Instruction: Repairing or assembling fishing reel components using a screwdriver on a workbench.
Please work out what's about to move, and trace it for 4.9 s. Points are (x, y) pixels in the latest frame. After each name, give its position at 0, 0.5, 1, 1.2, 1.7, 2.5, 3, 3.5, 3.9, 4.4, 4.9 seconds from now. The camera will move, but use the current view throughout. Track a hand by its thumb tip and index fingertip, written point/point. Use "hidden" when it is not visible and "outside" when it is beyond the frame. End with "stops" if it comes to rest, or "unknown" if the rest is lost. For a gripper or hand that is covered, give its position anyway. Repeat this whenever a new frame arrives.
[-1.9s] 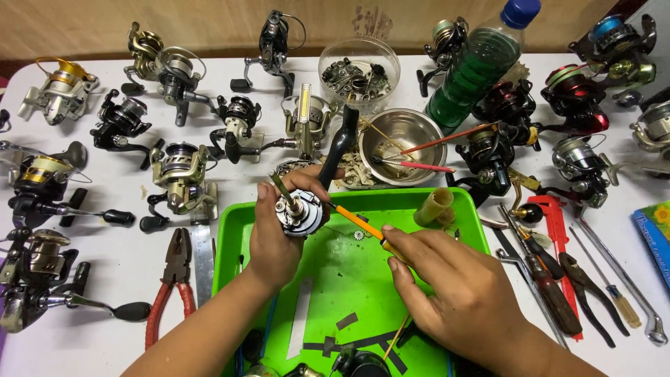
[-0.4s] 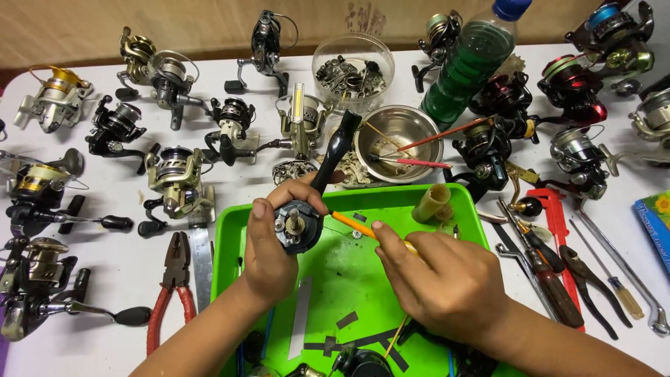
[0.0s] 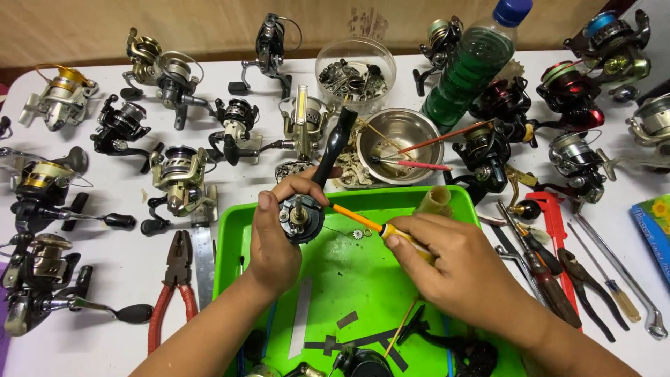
black fishing reel body with exposed shaft: (300, 218) (284, 202) (275, 197) (273, 195) (275, 198) (278, 191) (280, 184) (294, 184) (281, 186) (288, 198) (283, 201)
orange and yellow screwdriver: (385, 230) (367, 208) (365, 190) (360, 193) (363, 188) (391, 185) (379, 189) (384, 186) (367, 190) (374, 202) (372, 204)
left hand: (262, 196)/(323, 204) (244, 182)/(303, 190) (233, 177)/(292, 180) (232, 177)/(291, 177) (233, 181)/(287, 181) (240, 164)/(291, 170) (233, 153)/(296, 163) (255, 154)/(312, 170) (240, 162)/(300, 172) (251, 178)/(310, 186) (235, 181)/(303, 191)
right hand: (391, 241)/(390, 238) (368, 222)/(368, 201) (373, 201)/(367, 179) (377, 212)/(367, 186) (377, 195)/(362, 192) (395, 204)/(390, 171) (382, 210)/(378, 178) (396, 205)/(388, 172) (378, 208)/(371, 182) (378, 215)/(372, 188) (377, 213)/(368, 198)

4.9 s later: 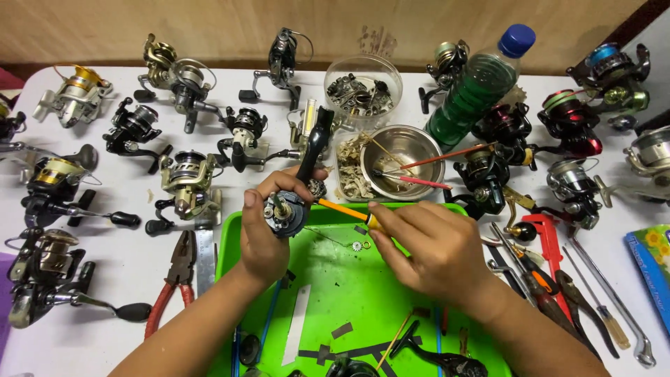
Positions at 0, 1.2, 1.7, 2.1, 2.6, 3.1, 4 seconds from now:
left hand: (242, 191)/(306, 204) (250, 184)/(306, 199) (245, 186)/(305, 204) (249, 178)/(300, 198) (247, 181)/(306, 204) (251, 178)/(303, 199) (252, 182)/(305, 200)
right hand: (374, 229)/(367, 214) (379, 239)/(377, 206) (385, 232)/(381, 222) (377, 226)/(376, 212) (383, 245)/(380, 216) (378, 241)/(375, 210) (383, 227)/(362, 217)

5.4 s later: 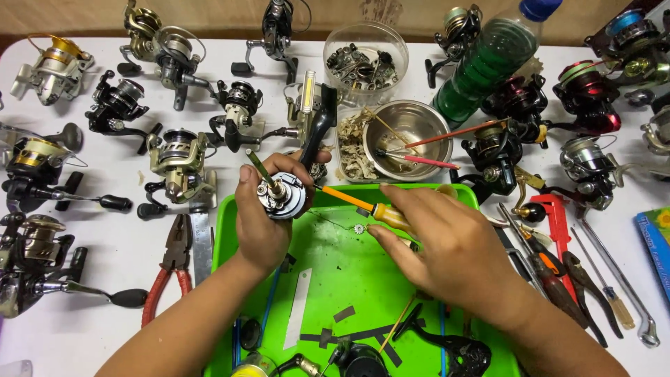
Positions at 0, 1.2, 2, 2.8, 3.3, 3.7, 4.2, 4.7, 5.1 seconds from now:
right hand: (374, 232)/(383, 189) (396, 221)/(396, 210) (386, 216)/(385, 206) (392, 224)/(394, 211) (381, 231)/(383, 205) (381, 219)/(382, 206) (377, 229)/(389, 199) (381, 231)/(388, 195) (392, 213)/(391, 204)

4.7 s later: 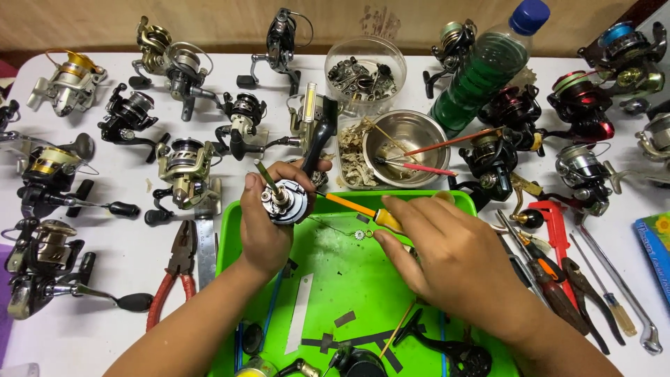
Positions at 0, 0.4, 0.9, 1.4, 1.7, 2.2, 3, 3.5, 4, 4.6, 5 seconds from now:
black fishing reel body with exposed shaft: (287, 201) (289, 201) (287, 198) (285, 193) (286, 192) (289, 186) (293, 195) (293, 193) (291, 194) (292, 192) (289, 187)
orange and yellow screwdriver: (377, 216) (380, 212) (378, 208) (389, 207) (417, 220) (337, 208) (339, 213) (337, 215) (336, 215) (341, 215) (365, 282)
left hand: (251, 175)/(306, 188) (253, 174)/(310, 188) (251, 174)/(307, 184) (251, 164)/(301, 180) (252, 158)/(305, 179) (258, 155)/(308, 173) (261, 157)/(311, 176) (259, 155)/(309, 174) stops
right hand: (379, 234)/(385, 199) (389, 218)/(388, 209) (384, 225)/(387, 193) (412, 211)/(389, 207) (400, 238)/(395, 212) (319, 202)/(317, 195) (337, 199)/(329, 191) (335, 193)/(324, 190) (336, 189)/(320, 186) (333, 200)/(326, 191) (369, 292)/(373, 273)

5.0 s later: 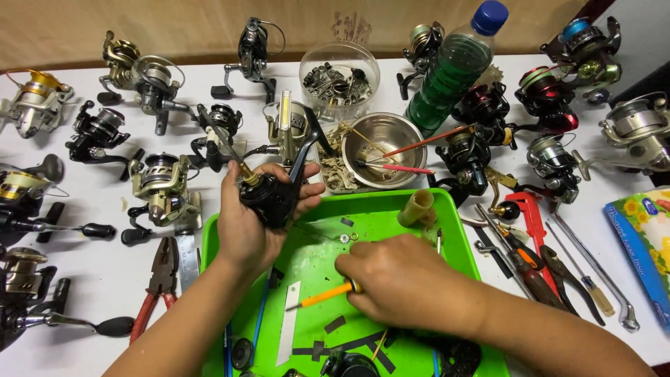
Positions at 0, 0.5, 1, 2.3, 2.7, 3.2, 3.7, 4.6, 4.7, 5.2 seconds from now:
black fishing reel body with exposed shaft: (268, 197) (274, 201) (279, 200) (290, 206) (294, 207) (296, 209) (291, 202) stops
orange and yellow screwdriver: (351, 286) (395, 212) (366, 214) (368, 215) (370, 216) (363, 204) (355, 197) (349, 195) (346, 195) (342, 199)
left hand: (235, 163)/(284, 181) (240, 165)/(294, 185) (236, 186)/(296, 185) (262, 192)/(306, 193) (266, 190)/(308, 193) (274, 193)/(309, 190) (263, 188)/(304, 187) (268, 187)/(304, 186) (271, 186)/(304, 186) (266, 181)/(297, 174)
right hand: (355, 295)/(358, 276) (392, 233)/(384, 218) (371, 231)/(341, 200) (376, 232)/(344, 201) (373, 219)/(352, 220) (360, 207)/(356, 202) (356, 198)/(352, 194) (346, 198)/(345, 190) (350, 197)/(344, 190) (353, 203)/(311, 192)

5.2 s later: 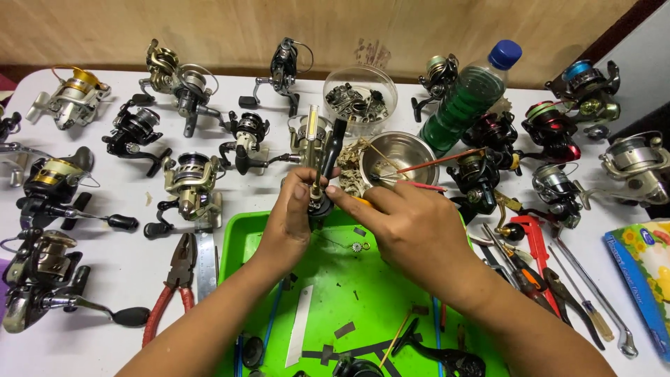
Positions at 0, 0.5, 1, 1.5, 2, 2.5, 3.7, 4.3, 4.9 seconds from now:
black fishing reel body with exposed shaft: (318, 201) (295, 192) (297, 193) (297, 196) (296, 193) (297, 191) (301, 186) (305, 195) (311, 198)
orange and yellow screwdriver: (368, 204) hidden hidden hidden (434, 285) (403, 272) (412, 190) (402, 217) (399, 217)
left hand: (300, 183)/(324, 180) (267, 168)/(296, 172) (267, 170)/(300, 174) (268, 172)/(300, 175) (267, 170)/(300, 173) (265, 169)/(301, 174) (308, 198)/(300, 142) (324, 207)/(305, 138) (330, 211)/(329, 174)
right hand: (378, 208)/(340, 195) (402, 276)/(345, 257) (404, 298)/(366, 274) (380, 299)/(353, 279) (353, 298)/(369, 286) (427, 276)/(421, 265) (424, 216)/(409, 181) (419, 231)/(409, 211) (420, 228)/(405, 216)

